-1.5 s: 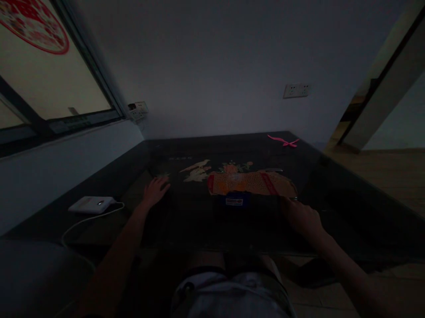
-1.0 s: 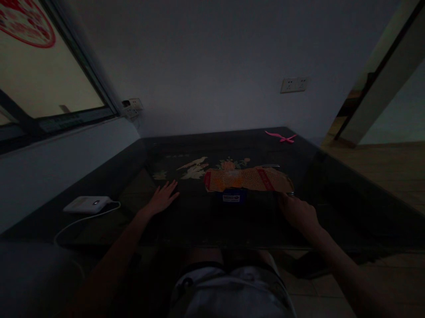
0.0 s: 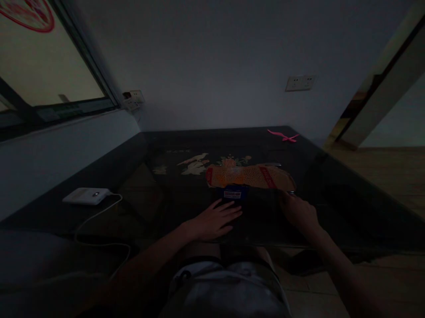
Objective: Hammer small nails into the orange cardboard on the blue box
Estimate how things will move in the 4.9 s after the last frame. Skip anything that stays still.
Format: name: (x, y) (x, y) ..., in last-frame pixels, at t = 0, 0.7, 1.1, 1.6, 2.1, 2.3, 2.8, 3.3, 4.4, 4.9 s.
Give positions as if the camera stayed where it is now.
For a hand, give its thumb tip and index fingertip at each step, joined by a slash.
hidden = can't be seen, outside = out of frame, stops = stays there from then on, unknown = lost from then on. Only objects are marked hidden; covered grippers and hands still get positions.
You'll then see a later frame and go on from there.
small metal nail: hidden hidden hidden hidden hidden hidden (200, 194) (202, 195) (218, 166) (217, 169)
left hand: (232, 230)/(244, 214) (200, 192)/(204, 190) (163, 184)/(160, 178) (206, 215)/(211, 198) (201, 202)/(205, 198) (201, 202)/(201, 202) (196, 196)/(198, 195) (200, 194)/(198, 191) (217, 163)/(216, 163) (216, 168)/(216, 166)
right hand: (280, 197)/(279, 196) (280, 197)/(278, 195) (279, 198)/(278, 194) (280, 197)/(278, 194) (279, 197)/(279, 194) (280, 198)/(278, 194) (280, 199)/(279, 195) (247, 203)/(248, 187) (240, 202)/(238, 190) unknown

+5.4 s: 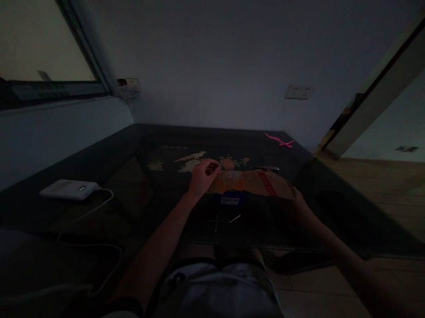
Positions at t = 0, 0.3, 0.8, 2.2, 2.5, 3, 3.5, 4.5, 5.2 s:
wooden-handled hammer: (284, 205) (284, 205) (284, 205) (286, 204) (289, 203) (308, 178) (294, 179) (268, 185) (266, 194)
left hand: (219, 168)/(219, 166) (219, 169)/(219, 167) (219, 169)/(219, 168) (218, 169)/(218, 168) (218, 169)/(217, 168) (216, 171)/(217, 170) (217, 173)/(217, 171) (217, 173)/(214, 173) (217, 175)/(215, 175)
right hand: (278, 198)/(277, 190) (298, 193)/(295, 179) (275, 199)/(268, 185) (276, 199)/(275, 192) (282, 197)/(278, 188) (298, 182)/(301, 171) (282, 186)/(268, 172) (257, 195)/(246, 178) (258, 200)/(244, 183)

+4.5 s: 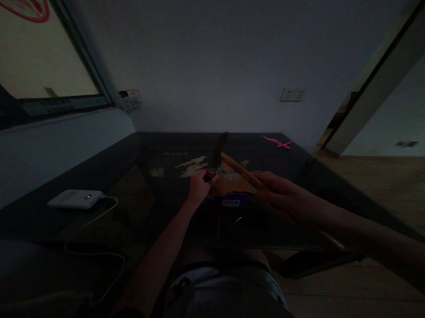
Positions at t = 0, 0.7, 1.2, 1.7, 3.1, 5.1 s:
wooden-handled hammer: (261, 185) (260, 194) (261, 192) hidden (259, 194) (305, 208)
left hand: (216, 177)/(214, 177) (217, 179)/(215, 179) (216, 179)/(215, 179) (217, 178)/(215, 179) (216, 179)/(214, 179) (241, 222)/(242, 224)

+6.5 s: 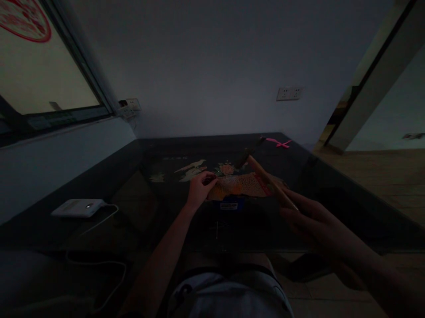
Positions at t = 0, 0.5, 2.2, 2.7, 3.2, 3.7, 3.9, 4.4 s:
wooden-handled hammer: (284, 196) (259, 188) (257, 192) (255, 196) (253, 197) (252, 196) (255, 193) (262, 195)
right hand: (280, 208)/(273, 189) (256, 199)/(243, 179) (253, 204)/(241, 185) (252, 206)/(240, 189) (251, 206)/(238, 188) (251, 205)/(237, 188) (253, 204)/(237, 186) (257, 206)/(245, 188)

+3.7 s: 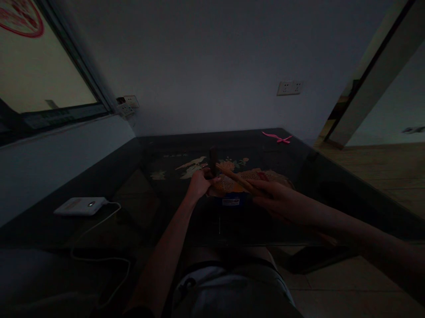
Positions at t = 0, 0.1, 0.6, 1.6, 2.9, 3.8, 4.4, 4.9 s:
wooden-handled hammer: (254, 191) (258, 188) (265, 189) (264, 189) (296, 203) (304, 208) (294, 205) (278, 189)
small metal nail: (219, 226) (219, 226) (219, 226) (219, 226) (219, 226) (214, 202) (222, 173) (221, 176)
left hand: (221, 179)/(217, 175) (221, 179)/(217, 175) (220, 179)/(217, 175) (220, 178)/(219, 176) (215, 204)/(212, 209) (212, 200)/(212, 200) (221, 173)/(220, 171) (221, 177)/(221, 174)
right hand: (254, 199)/(239, 183) (256, 199)/(240, 181) (260, 201)/(247, 183) (260, 199)/(247, 184) (302, 225)/(289, 202) (309, 231)/(300, 209) (295, 224)/(287, 205) (277, 200)/(268, 181)

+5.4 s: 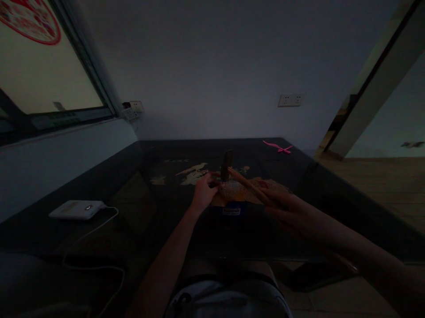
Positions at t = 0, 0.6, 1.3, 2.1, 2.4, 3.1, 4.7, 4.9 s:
wooden-handled hammer: (270, 202) (271, 201) (273, 202) (269, 207) (270, 206) (271, 203) (316, 221) (316, 221)
left hand: (223, 186)/(220, 177) (224, 186)/(220, 177) (224, 187)/(220, 178) (223, 187)/(220, 178) (224, 187)/(219, 177) (224, 186)/(220, 178) (223, 238)/(223, 233) (224, 235)/(224, 234)

